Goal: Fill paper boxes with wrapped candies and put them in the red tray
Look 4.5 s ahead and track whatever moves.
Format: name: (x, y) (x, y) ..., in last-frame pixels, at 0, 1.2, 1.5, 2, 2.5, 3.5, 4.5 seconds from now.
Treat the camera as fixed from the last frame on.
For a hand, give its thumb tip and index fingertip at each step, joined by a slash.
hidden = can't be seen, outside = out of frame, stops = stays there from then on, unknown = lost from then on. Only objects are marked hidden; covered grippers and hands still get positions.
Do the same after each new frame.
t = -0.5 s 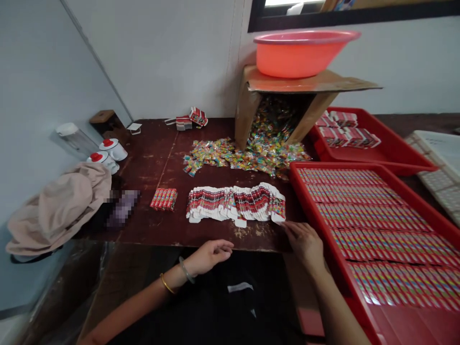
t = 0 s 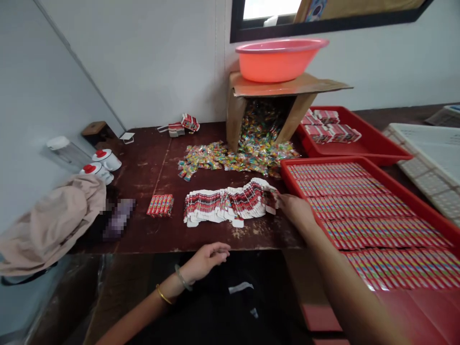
colorful printed paper candy box: hidden (213, 263) (212, 260) (219, 277) (220, 299) (205, 257) (206, 227)
left hand: (228, 253)/(232, 247) (227, 285)/(226, 274) (227, 264)/(220, 263) (218, 273)/(218, 264) (218, 284)/(227, 275) (203, 249)/(203, 234) (212, 237)/(212, 229)

